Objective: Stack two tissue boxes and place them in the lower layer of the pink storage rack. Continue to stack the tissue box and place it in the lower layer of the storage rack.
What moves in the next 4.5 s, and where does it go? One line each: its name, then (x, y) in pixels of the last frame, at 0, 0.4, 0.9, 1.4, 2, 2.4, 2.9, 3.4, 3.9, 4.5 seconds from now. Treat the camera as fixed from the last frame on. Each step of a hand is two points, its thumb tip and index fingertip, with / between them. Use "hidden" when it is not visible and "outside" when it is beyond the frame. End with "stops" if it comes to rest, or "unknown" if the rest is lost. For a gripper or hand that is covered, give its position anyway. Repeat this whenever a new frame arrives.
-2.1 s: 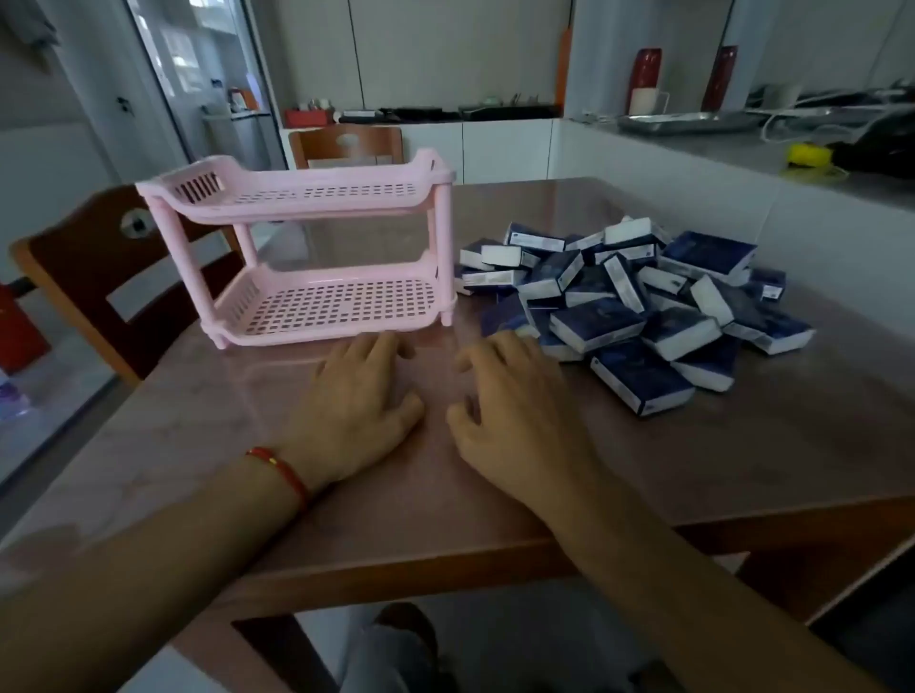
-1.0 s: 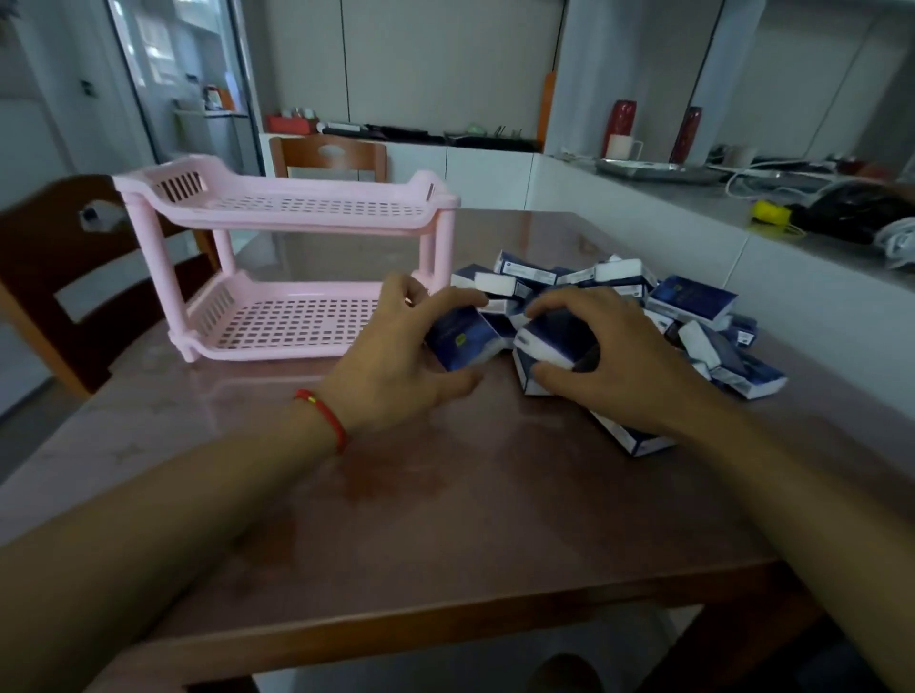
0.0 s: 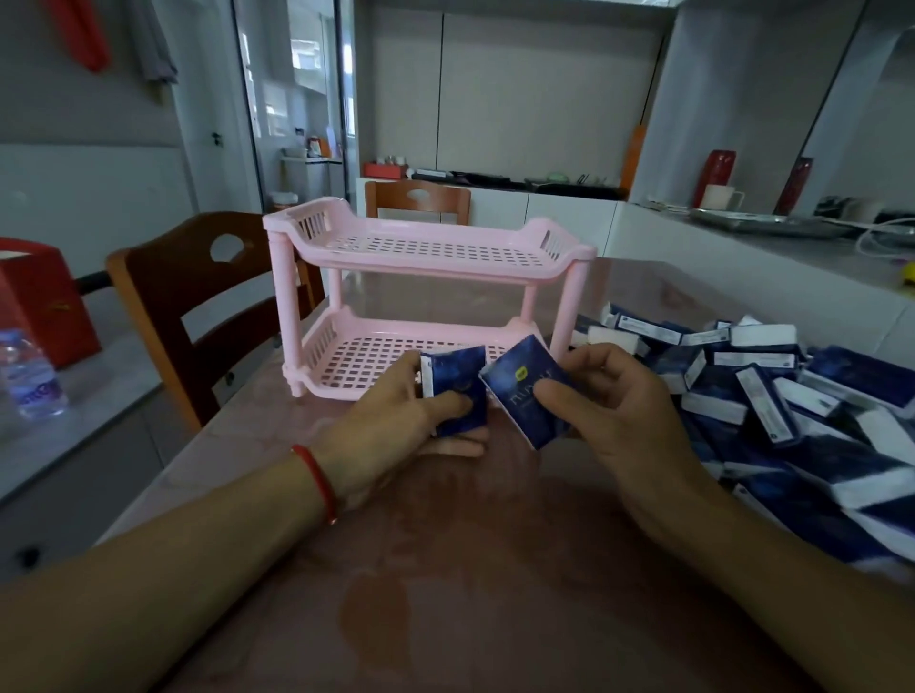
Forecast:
blue and white tissue pack: (455, 386) (484, 376) (501, 407) (490, 361) (498, 339) (499, 338) (501, 339) (511, 341) stops
blue and white tissue pack: (529, 389) (512, 407) (531, 376) (489, 321) (494, 314) (496, 314) stops
blue and white tissue pack: (747, 450) (747, 450) (747, 450) hidden hidden hidden hidden hidden hidden (755, 513)
left hand: (467, 402)/(468, 365) (477, 399)/(486, 379) (515, 428)/(513, 350) (473, 363)/(476, 305) (491, 353)/(496, 296) (478, 351)/(484, 303) (479, 355)/(482, 303) (471, 349)/(470, 291) (645, 484)/(685, 481) (702, 508)/(712, 461)
right hand: (541, 388)/(557, 370) (505, 404)/(521, 366) (515, 397)/(524, 344) (569, 365)/(561, 348) (567, 378)/(564, 364) (562, 377)/(562, 363) (568, 377)/(562, 364) (579, 380)/(568, 366) (759, 450)/(771, 427) (795, 507)/(757, 510)

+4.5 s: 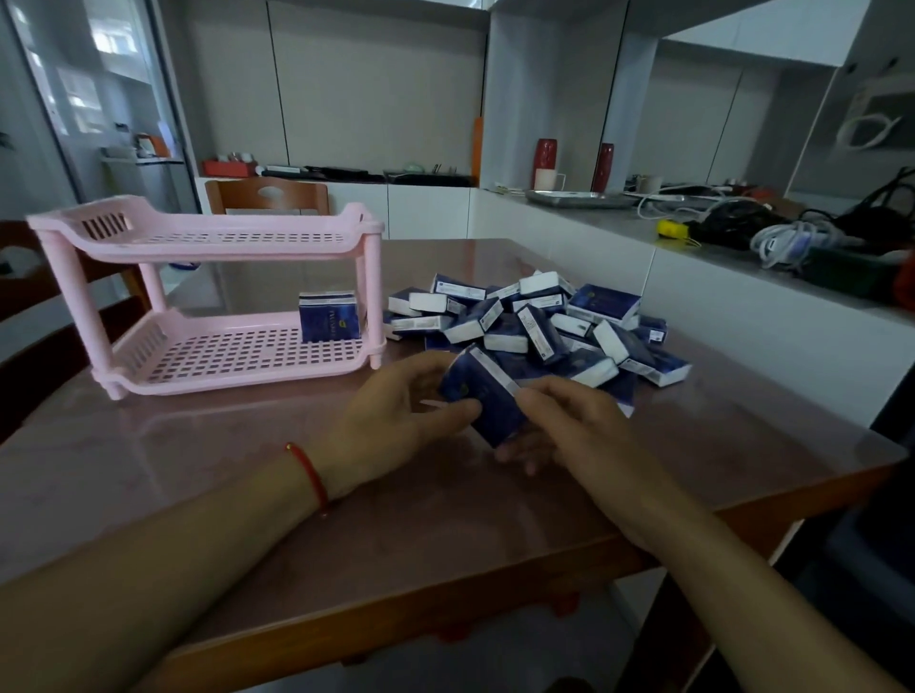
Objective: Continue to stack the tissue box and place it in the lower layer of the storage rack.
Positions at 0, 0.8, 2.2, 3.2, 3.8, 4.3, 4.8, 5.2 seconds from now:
blue and white tissue pack: (460, 379) (439, 376) (307, 358) (333, 334) (336, 334) (336, 334) (328, 335) (328, 335)
blue and white tissue pack: (495, 400) (529, 384) (298, 324) (328, 307) stops
left hand: (472, 409)/(478, 374) (424, 365)/(429, 336) (295, 373)/(287, 326) (322, 343)/(309, 300) (343, 349)/(319, 291) (345, 350)/(321, 279) (282, 323)/(286, 287) (426, 402)/(441, 369)
right hand: (517, 390)/(501, 400) (556, 341)/(539, 355) (358, 333)/(360, 320) (392, 322)/(388, 318) (395, 326)/(387, 321) (392, 331)/(386, 324) (423, 335)/(411, 336) (492, 359)/(483, 342)

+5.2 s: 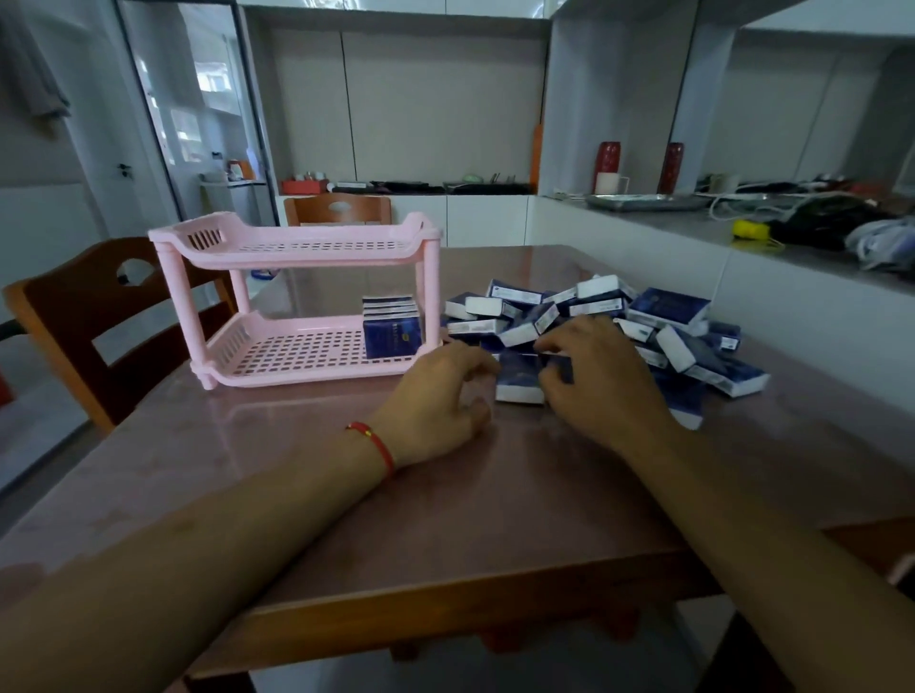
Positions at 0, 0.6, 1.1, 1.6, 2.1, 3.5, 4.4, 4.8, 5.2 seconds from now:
blue and white tissue pack: (520, 377) (483, 407) (451, 379) (446, 376) (444, 354) (474, 397) (378, 337) stops
blue and white tissue pack: (560, 369) (560, 377) (529, 386) (549, 344) (509, 372) (476, 367) (376, 314) (381, 321) (384, 334)
left hand: (480, 402)/(496, 370) (485, 429)/(496, 364) (465, 405)/(466, 351) (469, 403)/(467, 347) (475, 385)/(467, 322) (472, 413)/(474, 356) (375, 355)/(364, 306) (386, 357)/(371, 309) (376, 354)/(355, 310)
right hand: (547, 362)/(539, 345) (563, 355)/(557, 354) (528, 410)/(536, 372) (576, 304)/(563, 351) (519, 339)/(501, 344) (493, 401)/(495, 354) (441, 345)/(442, 318) (432, 353)/(430, 318) (430, 353)/(428, 315)

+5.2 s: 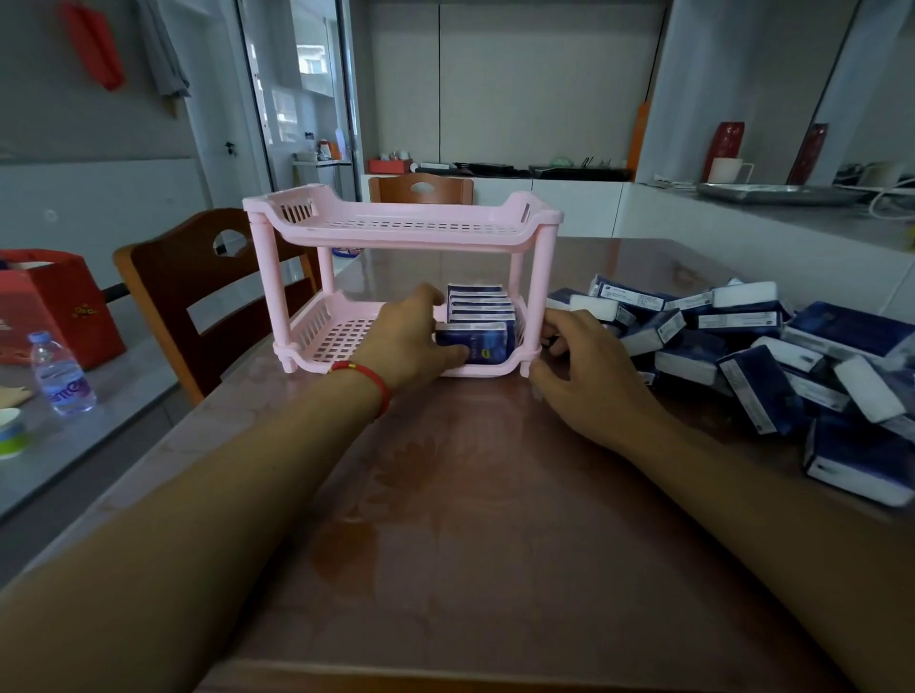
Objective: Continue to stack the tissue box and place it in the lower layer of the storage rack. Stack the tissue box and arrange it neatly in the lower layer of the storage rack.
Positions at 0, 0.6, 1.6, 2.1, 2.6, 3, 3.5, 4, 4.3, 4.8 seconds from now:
blue and white tissue pack: (472, 344) (399, 321) (418, 302) (428, 302) (423, 302) stops
blue and white tissue pack: hidden hidden hidden hidden hidden hidden (645, 370) (650, 418) (643, 402) (617, 370)
blue and white tissue pack: (761, 390) (761, 390) (761, 390) (761, 390) (761, 390) (761, 390) (800, 412) (850, 439) (781, 477) (693, 379)
left hand: (465, 352)/(445, 299) (385, 316)/(379, 290) (399, 296)/(403, 274) (412, 298)/(416, 280) (397, 306)/(389, 263) (457, 359)/(447, 320) (634, 387)/(626, 385) (619, 396)/(634, 382) (606, 395)/(627, 369) (593, 394)/(618, 363)
right hand: (528, 358)/(529, 313) (531, 363)/(532, 321) (551, 355)/(559, 316) (546, 355)/(552, 321) (554, 355)/(558, 317) (628, 342)/(633, 331) (744, 386)/(756, 362) (819, 438)/(846, 421) (767, 498)/(787, 455) (723, 392)/(706, 349)

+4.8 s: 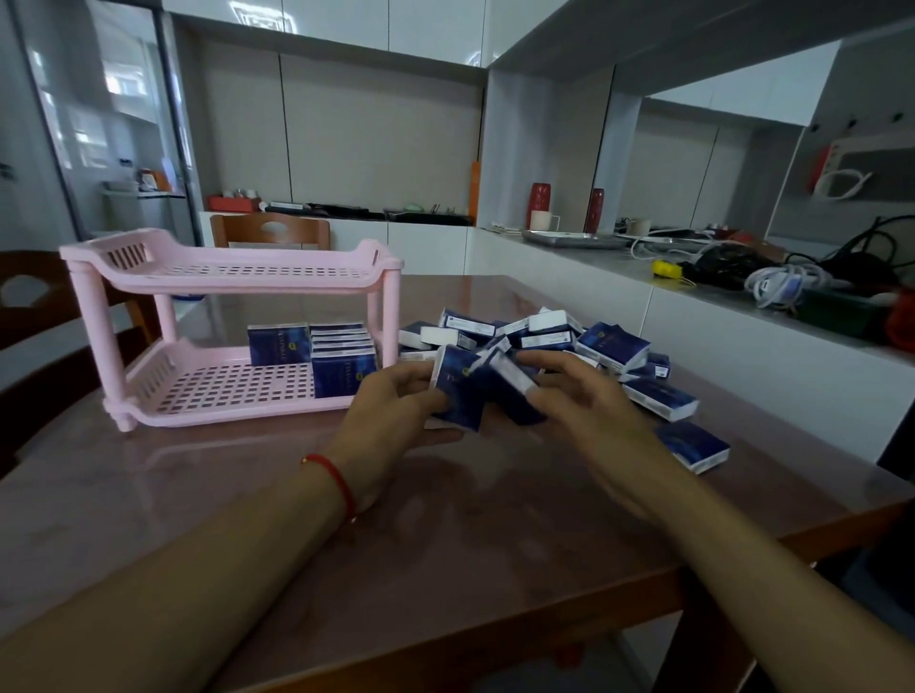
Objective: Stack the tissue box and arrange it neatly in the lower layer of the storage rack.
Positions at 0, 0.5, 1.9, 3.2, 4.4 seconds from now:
blue and white tissue pack: (457, 386) (419, 361) (246, 329) (278, 333) (278, 333)
blue and white tissue pack: (509, 386) (443, 382) (264, 355) (280, 359) (278, 360)
blue and white tissue pack: (518, 368) (518, 368) (518, 368) (518, 368) (487, 341)
left hand: (442, 409)/(458, 380) (449, 401)/(422, 360) (253, 377)/(248, 332) (280, 369)/(259, 326) (405, 396)/(421, 380)
right hand: (529, 392)/(515, 362) (472, 376)/(457, 385) (390, 365)/(385, 350) (394, 373)/(387, 367) (501, 352)/(486, 326)

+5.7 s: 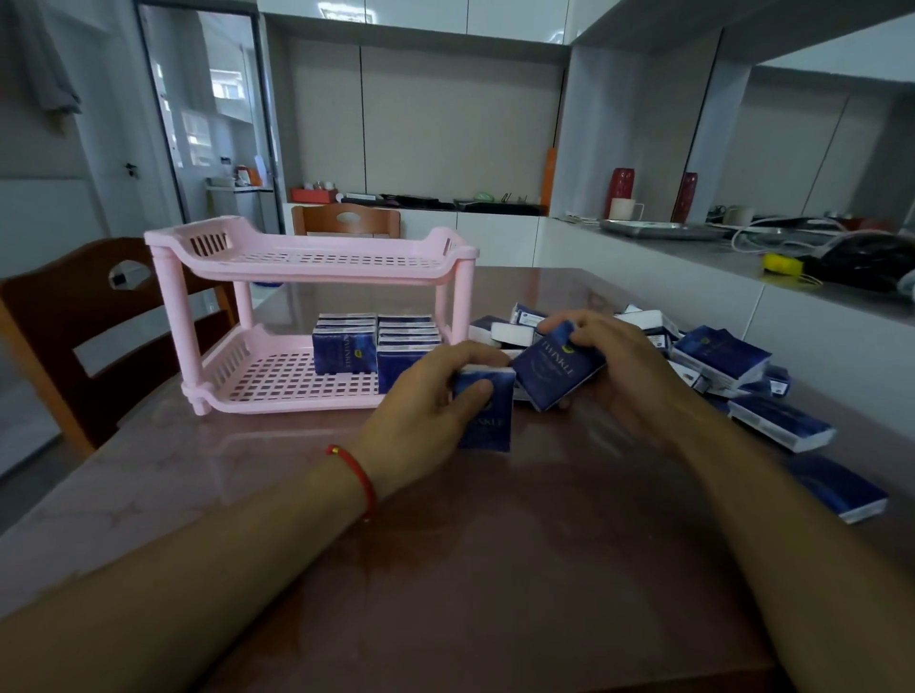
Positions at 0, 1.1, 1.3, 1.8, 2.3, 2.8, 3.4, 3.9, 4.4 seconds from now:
blue and white tissue pack: (483, 409) (445, 380) (438, 382) (434, 406) (319, 331) (342, 338) (345, 337) (335, 339) (335, 339)
blue and white tissue pack: (558, 364) (460, 436) (443, 436) (443, 446) (328, 362) (345, 367) (347, 369) (333, 369) (333, 369)
blue and white tissue pack: hidden hidden hidden hidden hidden hidden hidden (521, 401) (448, 414)
left hand: (488, 383)/(504, 358) (488, 382)/(505, 362) (466, 439)/(476, 350) (446, 457)/(449, 398) (328, 369)/(331, 325) (343, 368)/(346, 324) (344, 379)/(329, 308) (435, 403)/(447, 380) (441, 428)/(447, 372)
right hand: (572, 335)/(543, 334) (474, 383)/(451, 352) (460, 407)/(452, 377) (466, 443)/(450, 392) (468, 407)/(456, 386) (476, 403)/(459, 391) (497, 394)/(491, 385) (513, 424)/(523, 391) (510, 371)/(520, 346)

